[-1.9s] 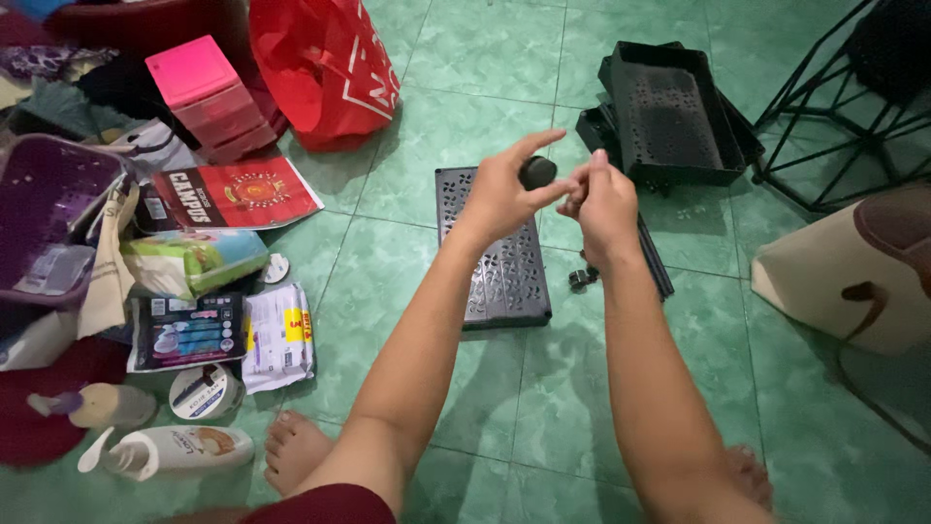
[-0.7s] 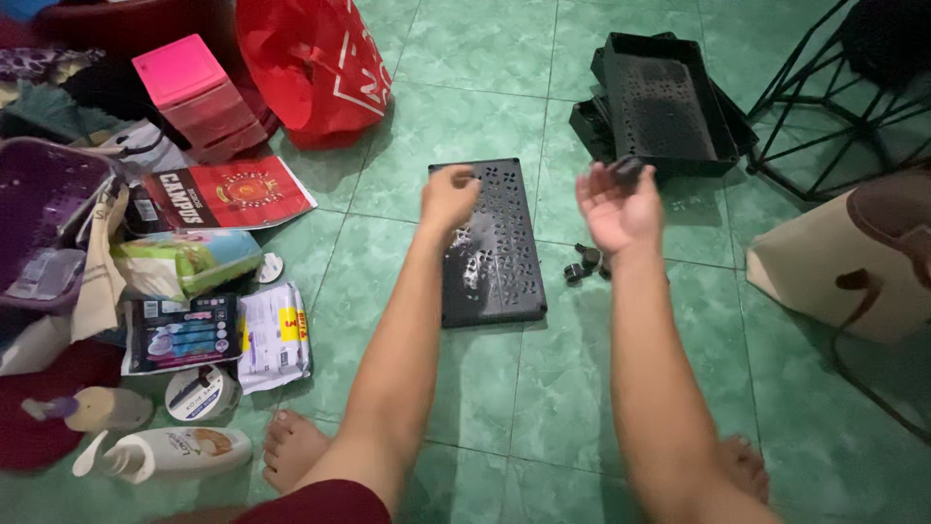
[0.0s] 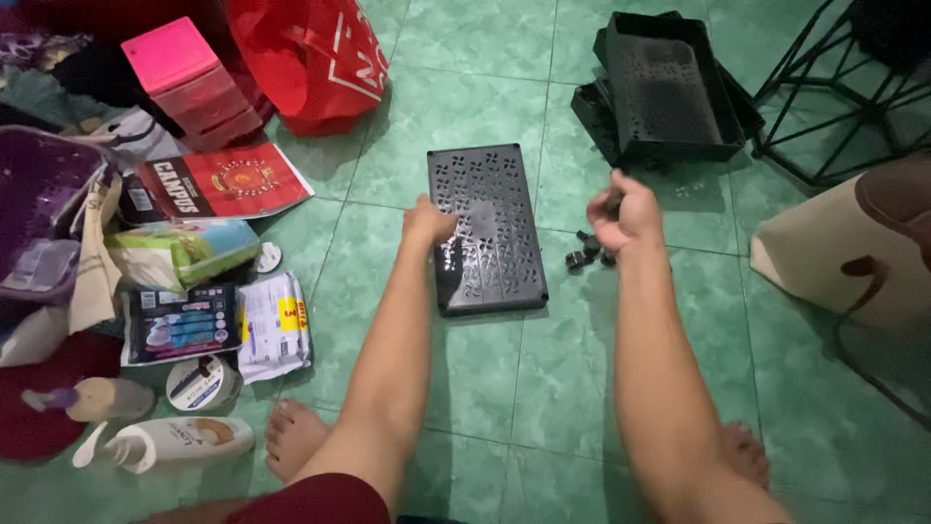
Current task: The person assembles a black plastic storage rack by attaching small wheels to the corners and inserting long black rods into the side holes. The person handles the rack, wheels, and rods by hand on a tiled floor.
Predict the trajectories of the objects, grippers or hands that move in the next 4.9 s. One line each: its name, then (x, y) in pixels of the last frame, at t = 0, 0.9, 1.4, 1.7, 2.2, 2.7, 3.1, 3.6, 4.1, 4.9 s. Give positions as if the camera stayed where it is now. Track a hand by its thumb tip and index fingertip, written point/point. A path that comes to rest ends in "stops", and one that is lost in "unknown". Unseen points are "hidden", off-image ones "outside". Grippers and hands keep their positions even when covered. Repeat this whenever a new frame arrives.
black perforated plastic tray: (486, 227) (483, 168) (508, 125) (512, 133) (507, 133) (514, 146) (520, 128) (517, 124) (478, 199) (505, 148)
small black caster wheel: (612, 205) (562, 229) (494, 208) (575, 169) (591, 178) (619, 160) (590, 110) (613, 135) (644, 143) hidden
left hand: (457, 216)/(423, 202) (453, 168)/(455, 191) (458, 143)/(464, 164) (468, 151)/(467, 169) (455, 149)/(462, 168) (470, 169)/(472, 175) (491, 183)/(474, 179) (506, 180)/(475, 167) (474, 231)/(469, 198) (437, 131)/(481, 159)
right hand: (616, 168)/(620, 181) (562, 205)/(556, 208) (491, 190)/(480, 192) (577, 141)/(571, 128) (596, 156)/(587, 143) (646, 139)/(649, 133) (586, 138)/(605, 94) (580, 136)/(583, 119) (659, 125)/(660, 114) (475, 249)/(455, 193)

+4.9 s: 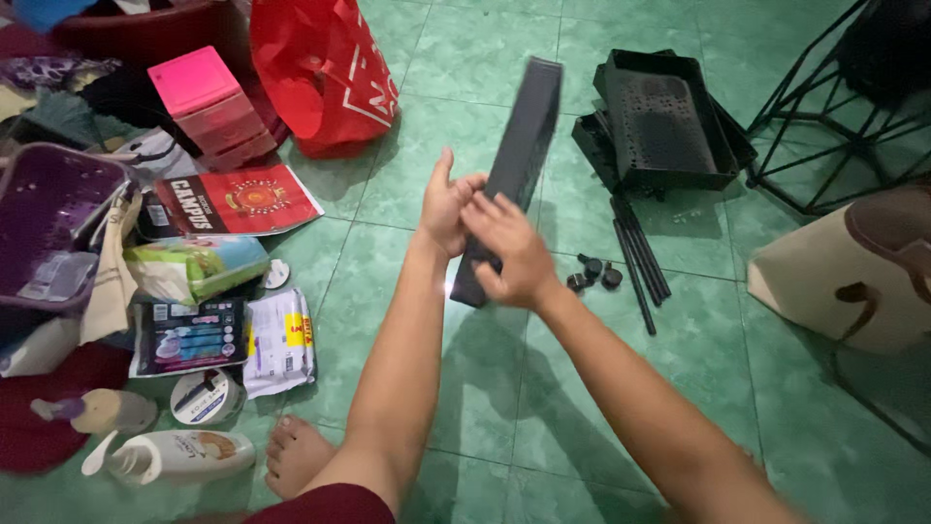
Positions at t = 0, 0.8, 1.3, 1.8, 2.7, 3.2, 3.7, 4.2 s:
black perforated plastic tray: (515, 172) (475, 182) (538, 170) (537, 177) (530, 169) (525, 165) (536, 163) (533, 147)
small black caster wheel: hidden (555, 230) (640, 132) (612, 139) (594, 143) (585, 152) (599, 157) (593, 141)
left hand: (447, 154)/(488, 181) (440, 148)/(456, 167) (524, 184)/(510, 155) (525, 203)/(518, 164) (538, 185)/(524, 131) (549, 173)/(531, 118) (562, 173)/(550, 115) (548, 164)/(532, 107)
right hand: (482, 265)/(464, 212) (551, 216)/(544, 220) (621, 136)/(647, 117) (595, 143)/(611, 117) (571, 156)/(599, 120) (565, 163)/(581, 139) (577, 162)/(595, 137) (564, 161)/(597, 112)

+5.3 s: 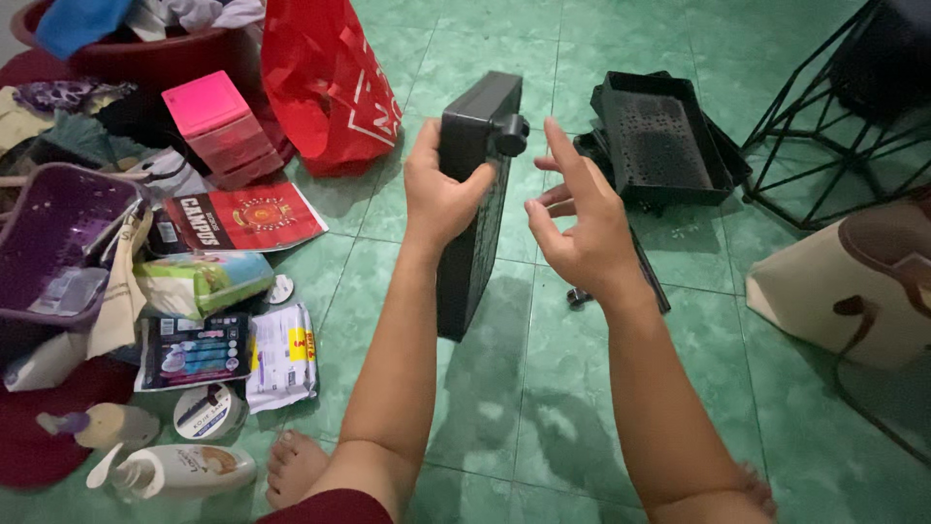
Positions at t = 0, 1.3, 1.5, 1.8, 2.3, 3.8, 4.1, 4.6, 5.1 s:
black perforated plastic tray: (479, 207) (487, 218) (487, 219) (502, 211) (508, 213) (474, 190) (471, 191) (474, 187) (483, 183)
small black caster wheel: (511, 137) (528, 142) (532, 146) (540, 168) (536, 168) (483, 176) (472, 190) (465, 209) (458, 228)
small black caster wheel: (576, 297) hidden hidden hidden hidden (572, 299) (580, 250) (586, 205) (573, 196)
left hand: (488, 161)/(468, 136) (505, 165)/(483, 142) (503, 168)/(482, 144) (511, 185)/(498, 154) (506, 184)/(499, 155) (465, 172)/(442, 161) (463, 160)/(430, 160) (478, 172)/(446, 137) (495, 174)/(467, 130)
right hand: (532, 205)/(549, 121) (528, 210)/(524, 164) (531, 199)/(568, 140) (562, 169)/(545, 164) (557, 175)/(544, 168) (561, 307)/(579, 300) (579, 244)/(571, 233) (603, 170)/(583, 194) (570, 192)/(569, 184)

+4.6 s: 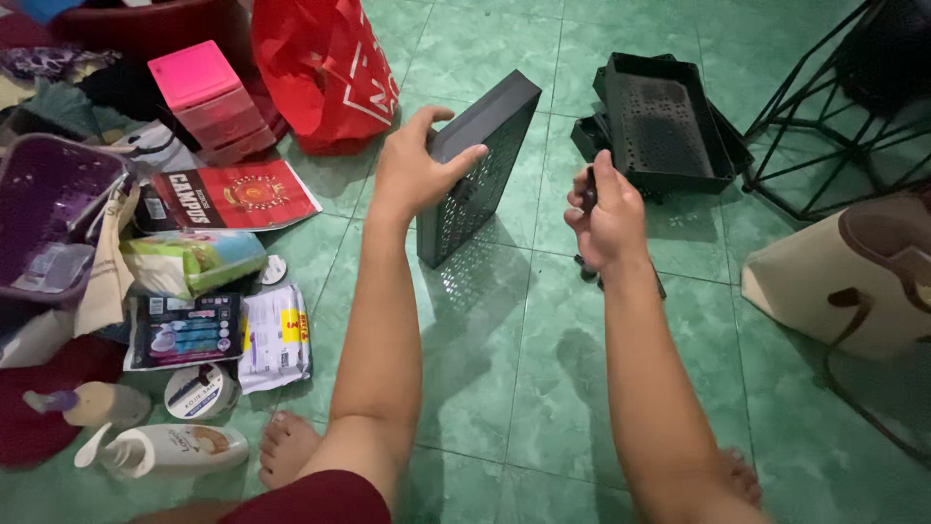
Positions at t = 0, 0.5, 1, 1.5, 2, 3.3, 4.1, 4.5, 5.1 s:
black perforated plastic tray: (474, 169) (484, 165) (516, 166) (516, 174) (525, 163) (503, 130) (514, 133) (509, 148) (508, 153)
small black caster wheel: (465, 191) (457, 211) (449, 232) (447, 245) (451, 239) (418, 225) (404, 237) (394, 242) (373, 241)
small black caster wheel: (589, 191) (575, 180) (611, 166) (594, 159) (605, 154) (487, 82) (371, 114) (365, 133) (358, 143)
small black caster wheel: hidden hidden hidden hidden hidden (587, 264) (672, 199) (713, 142) (699, 145)
left hand: (479, 153)/(446, 116) (496, 156)/(469, 109) (523, 166)/(491, 128) (526, 181)/(494, 139) (523, 179)/(507, 125) (457, 131)/(435, 105) (390, 146)/(386, 120) (383, 162)/(379, 123) (372, 169)/(365, 141)
right hand: (608, 154)/(586, 179) (573, 177)/(572, 168) (593, 151)/(602, 149) (573, 144)/(591, 140) (576, 150)/(616, 126) (588, 266)/(599, 249) (683, 202)/(673, 194) (700, 129)/(705, 120) (678, 133)/(698, 124)

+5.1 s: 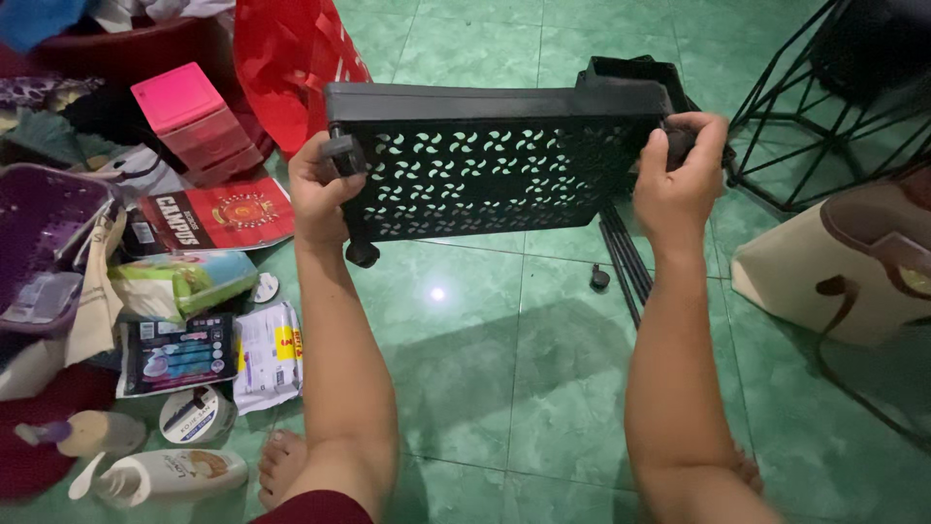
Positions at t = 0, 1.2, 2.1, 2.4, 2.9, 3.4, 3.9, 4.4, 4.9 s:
black perforated plastic tray: (492, 160) (505, 155) (525, 164) (522, 164) (518, 168) (481, 117) (473, 114) (460, 120) (503, 114)
small black caster wheel: (362, 253) (362, 248) (375, 251) (374, 252) (372, 255) (386, 252) (395, 248) (395, 247) (446, 233)
small black caster wheel: (342, 157) (376, 176) (376, 182) (380, 179) (378, 172) (304, 123) (306, 123) (312, 124) (533, 154)
small black caster wheel: (676, 144) (706, 142) (725, 170) (713, 167) (702, 160) outside outside outside (601, 42)
small black caster wheel: (599, 278) (599, 278) (599, 278) (599, 278) (599, 278) (599, 278) (604, 274) (642, 208) (566, 208)
left hand: (358, 182)/(349, 155) (373, 181)/(374, 157) (387, 174)/(385, 165) (390, 171)/(383, 171) (387, 170)/(383, 170) (328, 139)/(362, 121) (332, 141)/(369, 114) (333, 141)/(372, 123) (493, 165)/(458, 163)
right hand: (656, 134)/(675, 124) (680, 135)/(703, 111) (752, 134)/(717, 90) (735, 133)/(699, 106) (726, 126)/(690, 106) (603, 249)/(620, 224) (598, 279)/(602, 268) (662, 191)/(639, 199) (567, 161)/(555, 147)

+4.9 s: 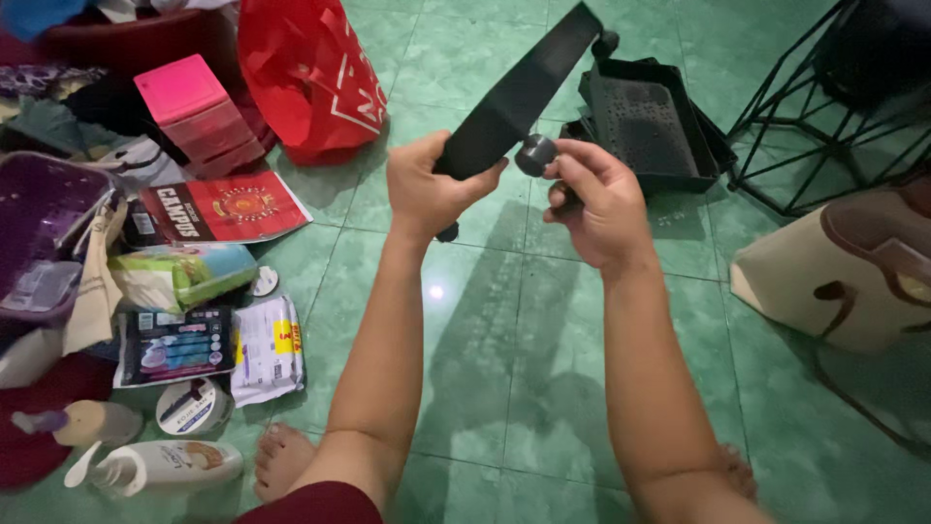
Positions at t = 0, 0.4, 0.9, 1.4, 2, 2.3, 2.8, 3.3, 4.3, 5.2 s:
black perforated plastic tray: (506, 114) (495, 130) (476, 99) (467, 112) (477, 167) (484, 215) (487, 228) stops
small black caster wheel: (447, 231) (434, 240) (397, 235) (401, 236) hidden hidden hidden hidden hidden hidden
small black caster wheel: (535, 154) (420, 86) (303, 83) (323, 85) hidden hidden hidden hidden hidden hidden
small black caster wheel: (569, 207) (574, 191) (631, 155) (621, 162) (644, 158) (640, 164) (632, 178) (600, 179) (556, 168) (561, 190)
left hand: (494, 165)/(460, 162) (423, 121)/(423, 131) (330, 106)/(365, 84) (344, 113)/(368, 105) (494, 243)/(478, 228) (484, 288)/(478, 271) (487, 310)/(482, 297) (561, 188)/(549, 182) (538, 164)/(543, 154) (534, 187)/(538, 177)
right hand: (569, 162)/(557, 148) (586, 174)/(580, 154) (660, 132)/(651, 121) (649, 147)/(637, 128) (636, 167)/(640, 127) (641, 148)/(642, 136) (655, 146)/(623, 135) (672, 144)/(607, 127) (554, 176)/(558, 157) (605, 227)/(592, 270)

